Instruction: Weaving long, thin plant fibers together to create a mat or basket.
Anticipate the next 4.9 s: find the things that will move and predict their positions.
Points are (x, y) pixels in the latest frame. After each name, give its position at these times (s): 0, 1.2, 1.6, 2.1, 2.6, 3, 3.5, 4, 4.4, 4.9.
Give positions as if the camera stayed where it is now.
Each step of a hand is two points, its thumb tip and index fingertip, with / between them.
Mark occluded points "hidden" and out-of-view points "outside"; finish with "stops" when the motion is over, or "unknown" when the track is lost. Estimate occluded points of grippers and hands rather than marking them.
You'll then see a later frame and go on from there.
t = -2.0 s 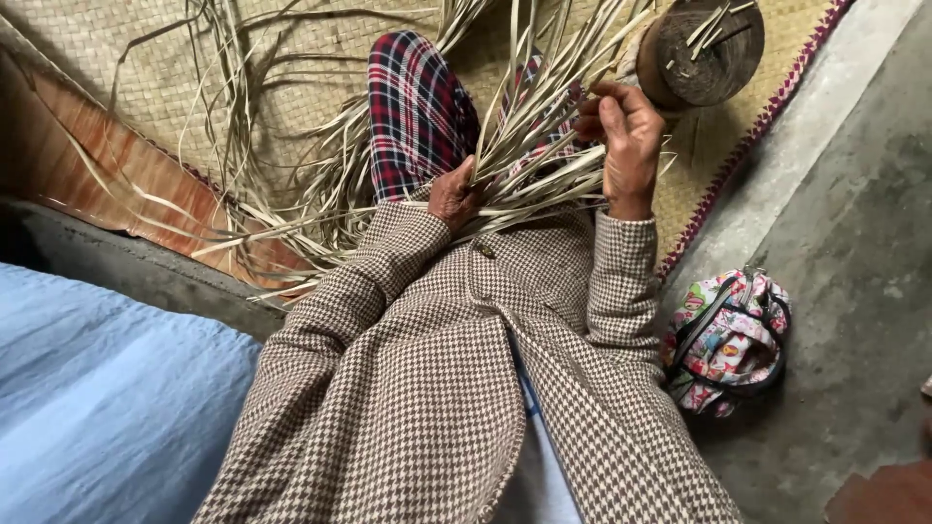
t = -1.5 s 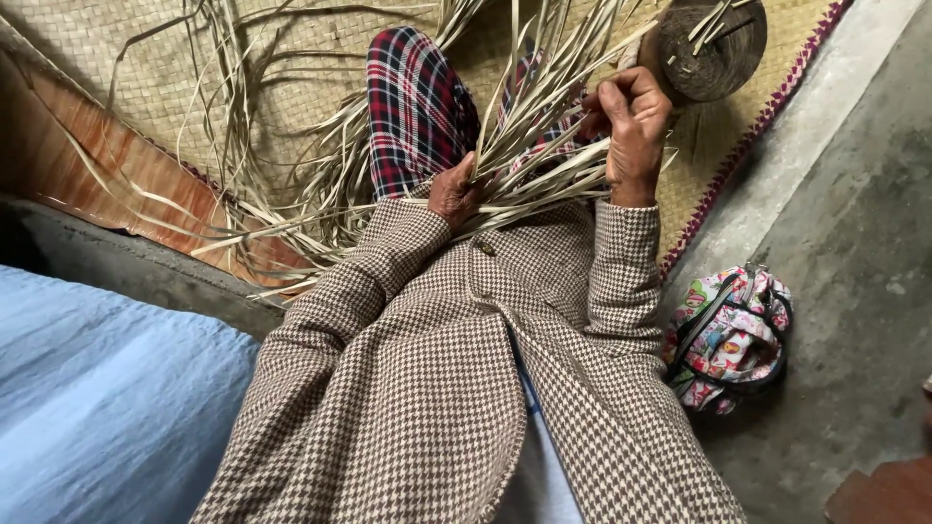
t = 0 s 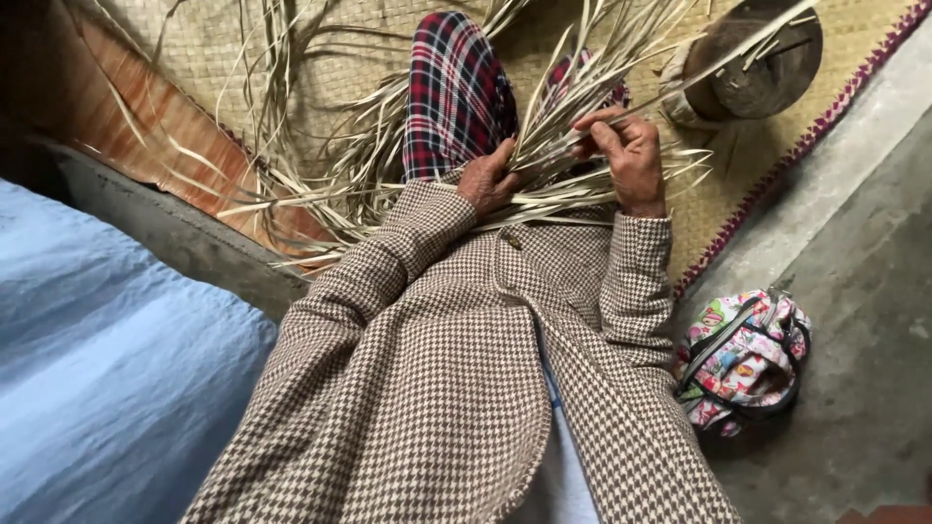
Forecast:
bundle of dried plant fibers: (536, 172) (555, 214) (557, 211) (561, 223) (521, 213) (519, 203) stops
long pale fiber strip: (619, 116) (541, 158) (542, 156) (541, 161) (543, 164) (548, 158) (549, 162) (543, 159) (544, 154) (542, 151)
left hand: (523, 176)/(520, 156) (512, 181)/(534, 157) (520, 178)/(540, 150) (526, 187)/(545, 145) (396, 155)/(399, 140) (402, 181)/(398, 183) (414, 183)/(406, 183) (409, 185)/(406, 189) (406, 188)/(403, 187) (408, 187)/(395, 175)
right hand: (593, 123)/(580, 127) (543, 157)/(531, 154) (544, 150)/(532, 156) (548, 156)/(533, 160) (541, 166)/(524, 173) (551, 163)/(529, 174) (558, 164)/(538, 174) (549, 159)/(530, 163) (553, 155)/(532, 164) (551, 151)/(530, 160)

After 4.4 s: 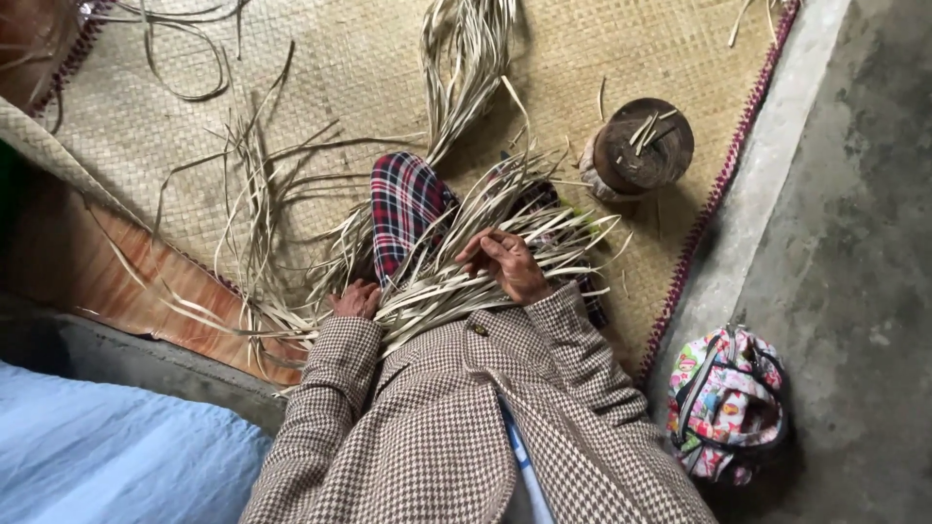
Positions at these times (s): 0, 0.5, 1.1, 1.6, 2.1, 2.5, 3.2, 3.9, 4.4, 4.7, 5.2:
long pale fiber strip: (475, 239) (474, 237) (473, 237) (474, 239) (467, 251) (487, 243) (567, 200) (525, 158) (500, 174) (491, 204) (537, 211)
right hand: (482, 238)/(467, 248) (481, 236)/(466, 245) (478, 238)/(466, 246) (478, 242)/(468, 245) (468, 253)/(460, 264) (490, 242)/(481, 252) (636, 201)/(607, 187) (590, 138)/(540, 133) (494, 191)/(488, 184) (495, 208)/(486, 212) (544, 195)/(530, 203)

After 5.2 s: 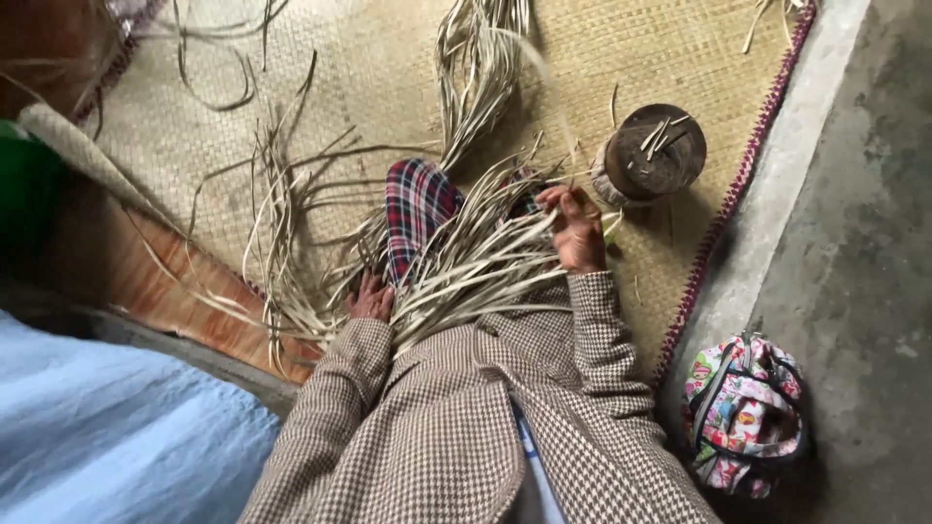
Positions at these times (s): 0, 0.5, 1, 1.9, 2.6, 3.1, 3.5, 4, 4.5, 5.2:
long pale fiber strip: (555, 208) (504, 233) (509, 233) (702, 182) (554, 203) (527, 226) (525, 209) (630, 226) (652, 214) (539, 204)
right hand: (562, 192)/(548, 200) (493, 246)/(486, 249) (501, 238)/(488, 244) (733, 210)/(725, 204) (496, 213)/(493, 204) (482, 240)/(478, 236) (493, 224)/(488, 233) (714, 214)/(719, 204) (749, 217)/(753, 203) (510, 196)/(502, 184)

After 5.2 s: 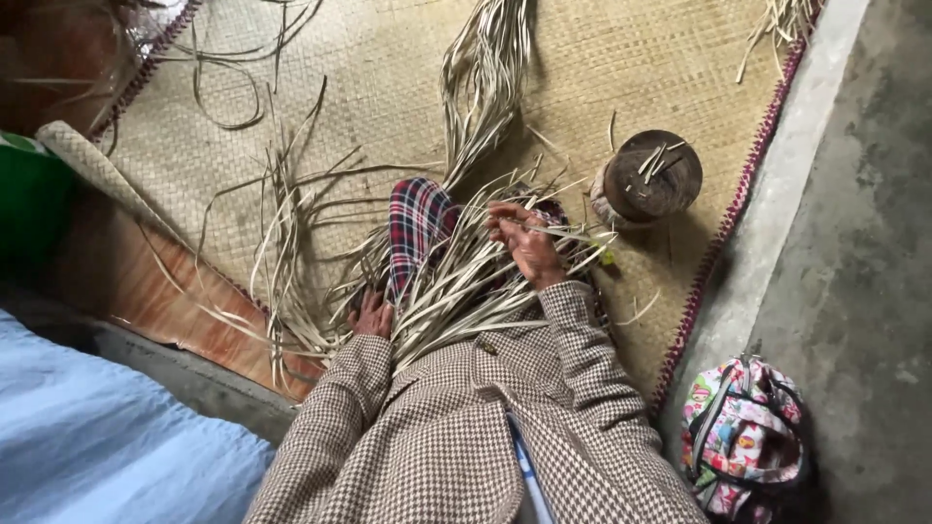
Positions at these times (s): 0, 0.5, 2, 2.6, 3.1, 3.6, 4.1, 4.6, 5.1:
long pale fiber strip: (532, 229) (546, 208) (698, 203) (520, 272) (510, 242) (507, 224) (475, 228) (446, 226) (442, 232)
left hand: (391, 304)/(393, 297) (391, 304)/(393, 296) (386, 299)/(390, 295) (496, 321)/(495, 272) (482, 252)/(502, 237) (504, 233)/(515, 222) (444, 178)/(453, 184) (320, 174)/(334, 170) (319, 193)/(327, 191)
right hand: (503, 221)/(495, 209) (534, 206)/(521, 206) (768, 230)/(773, 221) (537, 234)/(527, 241) (504, 249)/(497, 238) (505, 246)/(495, 251) (533, 267)/(520, 266) (576, 270)/(572, 260) (615, 258)/(607, 257)

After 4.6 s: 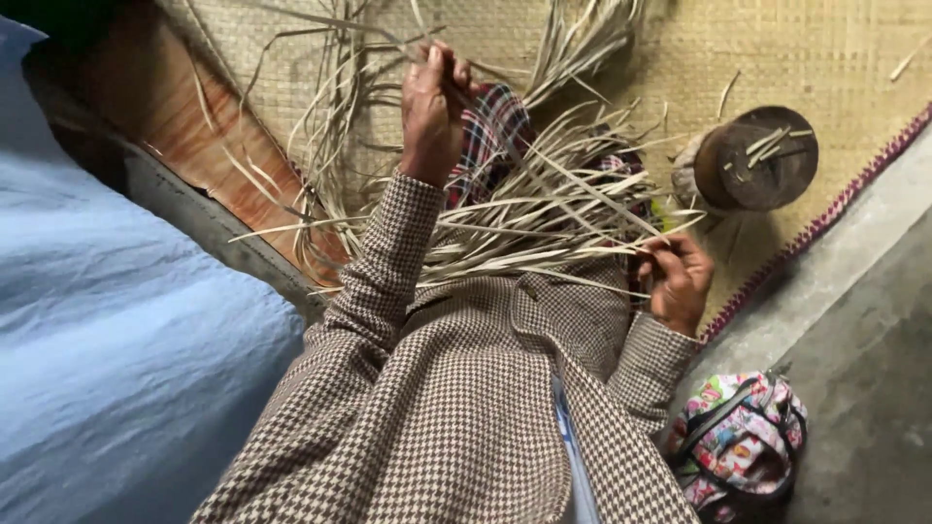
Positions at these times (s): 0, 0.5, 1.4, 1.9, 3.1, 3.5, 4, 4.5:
long pale fiber strip: (546, 157) (536, 162) (515, 161) (529, 165) (502, 184) (505, 192) (499, 194) (499, 199)
left hand: (430, 50)/(447, 49) (411, 74)/(420, 74) (368, 107)/(371, 107) (359, 125)/(364, 123) (364, 159)/(369, 158) (368, 162)/(373, 162) (375, 164)/(380, 164) (380, 164)/(383, 166)
right hand: (662, 250)/(662, 238) (717, 251)/(709, 248) (707, 225)/(717, 207) (736, 180)/(736, 175) (643, 176)/(646, 161) (635, 177)/(645, 160) (622, 175)/(631, 155) (606, 175)/(614, 161)

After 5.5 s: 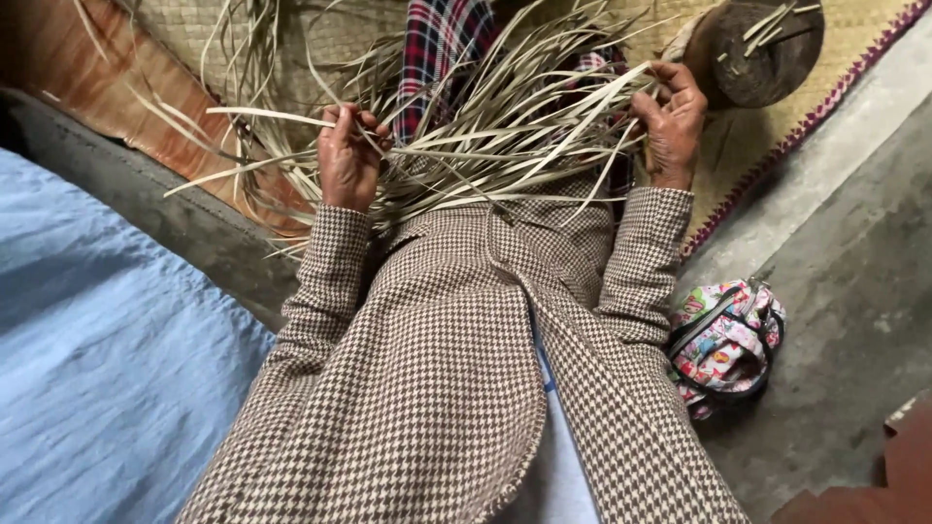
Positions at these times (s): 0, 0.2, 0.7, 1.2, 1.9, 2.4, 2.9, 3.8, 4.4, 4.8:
long pale fiber strip: (495, 134) (497, 129) (512, 160) (500, 177) (514, 167) (520, 127) (543, 149) (535, 109) (501, 99) (497, 100)
left hand: (341, 109)/(349, 110) (342, 109)/(351, 109) (343, 114)/(352, 112) (343, 109)/(352, 108) (326, 116)/(344, 103) (325, 118)/(347, 107) (394, 124)/(414, 143) (459, 106)/(492, 82) (351, 103)/(374, 81) (325, 96)/(348, 82)
right hand: (632, 103)/(649, 64) (655, 94)/(664, 80) (693, 156)/(698, 151) (638, 205)/(649, 188) (720, 174)/(724, 173) (753, 151)/(734, 152) (752, 155)/(725, 163) (626, 175)/(618, 201) (689, 155)/(674, 171) (700, 162)/(682, 176)

